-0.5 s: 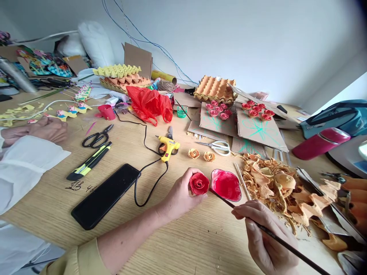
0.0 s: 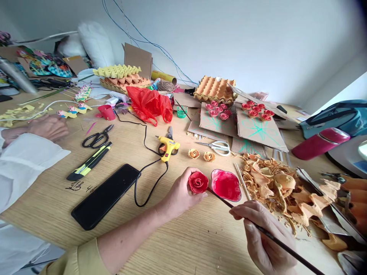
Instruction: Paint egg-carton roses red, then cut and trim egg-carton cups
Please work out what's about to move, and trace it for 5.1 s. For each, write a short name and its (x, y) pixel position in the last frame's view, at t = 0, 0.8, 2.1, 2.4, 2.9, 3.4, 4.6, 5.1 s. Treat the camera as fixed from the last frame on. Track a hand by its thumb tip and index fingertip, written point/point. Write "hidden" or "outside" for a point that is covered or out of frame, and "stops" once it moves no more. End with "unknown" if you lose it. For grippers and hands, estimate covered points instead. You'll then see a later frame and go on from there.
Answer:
red egg-carton rose: (198, 183) (197, 182) (200, 187) (200, 186) (186, 164) (188, 135) (189, 140) (189, 140)
long dark paintbrush: (261, 228) (265, 227) (258, 226) (255, 228) (280, 225) (301, 228) (297, 210) (303, 211)
left hand: (206, 194)/(201, 177) (208, 194)/(201, 177) (204, 198)/(204, 182) (204, 198)/(204, 181) (193, 172)/(189, 157) (191, 140)/(189, 133) (193, 160)/(193, 150) (195, 164)/(197, 154)
right hand: (245, 220)/(234, 213) (244, 219)/(234, 210) (241, 218)/(230, 210) (239, 221)/(229, 211) (257, 213)/(248, 206) (275, 212)/(265, 205) (273, 200)/(266, 188) (271, 200)/(262, 193)

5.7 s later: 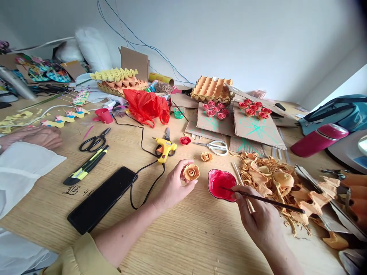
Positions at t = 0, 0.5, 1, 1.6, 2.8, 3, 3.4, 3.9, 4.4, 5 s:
orange egg-carton rose: (191, 173) (195, 176) (201, 185) (206, 191) (204, 187) (203, 186) (203, 186) (196, 179) (198, 178) (203, 186)
long dark paintbrush: (261, 199) (265, 196) (265, 221) (254, 225) (250, 231) (252, 229) (255, 229) (277, 213) (260, 203) (246, 231)
left hand: (194, 181)/(194, 164) (195, 185)/(199, 169) (203, 192)/(209, 179) (206, 199)/(216, 185) (205, 194)/(211, 180) (205, 193)/(210, 179) (206, 194)/(208, 180) (200, 189)/(202, 171) (198, 186)/(202, 168) (204, 196)/(207, 179)
right hand: (238, 195)/(232, 193) (242, 198)/(237, 196) (250, 217)/(242, 207) (238, 217)/(228, 208) (237, 226)/(228, 217) (241, 227)/(232, 217) (243, 225)/(233, 216) (244, 203)/(238, 198) (236, 199)/(233, 199) (231, 224)/(224, 214)

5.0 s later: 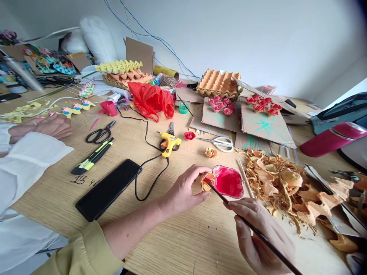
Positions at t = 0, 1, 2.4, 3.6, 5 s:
orange egg-carton rose: (208, 181) (206, 179) (204, 175) (205, 179) (208, 185)
long dark paintbrush: (252, 228) (254, 227) (272, 214) (257, 224) (273, 224)
right hand: (236, 220)/(229, 209) (238, 219)/(232, 208) (252, 207)/(243, 196) (241, 214)/(230, 206) (243, 210)/(236, 201)

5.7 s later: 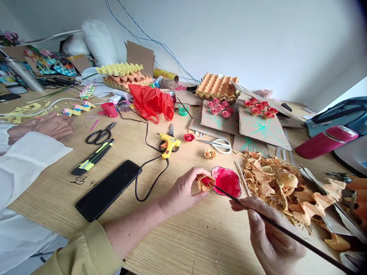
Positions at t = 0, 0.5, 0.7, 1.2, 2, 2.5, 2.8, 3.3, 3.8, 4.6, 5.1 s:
orange egg-carton rose: (206, 183) (205, 181) (201, 174) (201, 174) (206, 183) (206, 186) (206, 184) (205, 182) (205, 180) (202, 175) (203, 177)
long dark paintbrush: (274, 224) (280, 218) (282, 201) (265, 197) (267, 222) (265, 222) (269, 223) (260, 224) (262, 222) (263, 204) (285, 210)
left hand: (208, 191)/(210, 176) (208, 191)/(207, 172) (206, 186)/(205, 166) (203, 184)/(204, 165) (206, 190)/(211, 177) (206, 191)/(215, 181) (206, 190)/(212, 178) (206, 190)/(210, 176) (210, 191)/(209, 173) (205, 186)/(205, 170) (206, 188)/(208, 170)
right hand: (246, 212)/(240, 202) (256, 208)/(247, 201) (258, 195)/(252, 186) (240, 196)/(235, 194) (243, 211)/(240, 200) (240, 210)/(232, 202) (244, 212)/(239, 202) (241, 214)/(235, 206) (244, 215)/(240, 205) (237, 197)/(233, 197) (252, 202)/(247, 196)

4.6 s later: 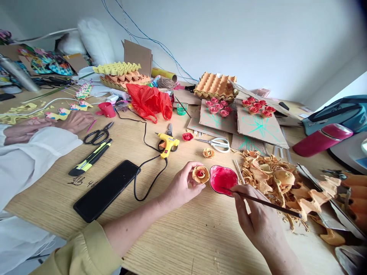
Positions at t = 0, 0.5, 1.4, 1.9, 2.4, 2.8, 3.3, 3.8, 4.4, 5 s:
orange egg-carton rose: (200, 174) (202, 176) (206, 182) (205, 181) (206, 181) (206, 180) (205, 182) (204, 180) (201, 175) (203, 178)
long dark paintbrush: (261, 202) (281, 207) (262, 220) (259, 222) (261, 223) (259, 223) (256, 225) (250, 224) (266, 204) (284, 211)
left hand: (204, 185)/(204, 169) (204, 187)/(206, 169) (210, 194)/(212, 175) (211, 194)/(211, 174) (208, 192)/(211, 173) (208, 191)/(210, 174) (205, 191)/(211, 176) (206, 190)/(209, 175) (207, 187)/(206, 170) (206, 189)/(209, 172)
right hand: (235, 195)/(231, 195) (250, 199)/(244, 194) (238, 209)/(235, 200) (239, 210)/(234, 204) (239, 211)/(233, 205) (238, 212)/(233, 206) (236, 214)/(230, 205) (236, 219)/(230, 211) (236, 194)/(233, 192) (252, 200)/(249, 193)

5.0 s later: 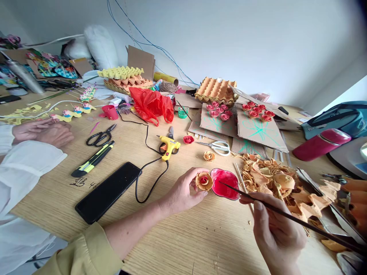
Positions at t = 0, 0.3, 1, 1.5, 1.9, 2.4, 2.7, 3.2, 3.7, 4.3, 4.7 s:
orange egg-carton rose: (204, 181) (206, 186) (205, 184) (204, 187) (204, 187) (204, 187) (197, 177) (199, 177) (197, 179) (201, 184) (201, 183)
long dark paintbrush: (284, 214) (284, 213) (272, 222) (266, 226) (254, 227) (263, 228) (280, 215) (260, 202) (276, 214) (256, 224) (245, 227)
left hand: (207, 191)/(210, 175) (208, 199)/(213, 179) (205, 195)/(210, 179) (207, 195)/(211, 182) (207, 196)/(213, 183) (207, 195)/(213, 180) (203, 188)/(202, 172) (203, 189)/(202, 173) (203, 189)/(202, 171) (207, 195)/(204, 181) (206, 192)/(203, 180)
right hand: (253, 204)/(250, 196) (251, 203)/(246, 196) (246, 211)/(242, 201) (239, 212)/(231, 206) (234, 216)/(227, 209) (240, 218)/(232, 211) (252, 201)/(247, 191) (236, 197)/(231, 196) (248, 204)/(244, 195) (232, 212)/(230, 201) (226, 215)/(221, 206)

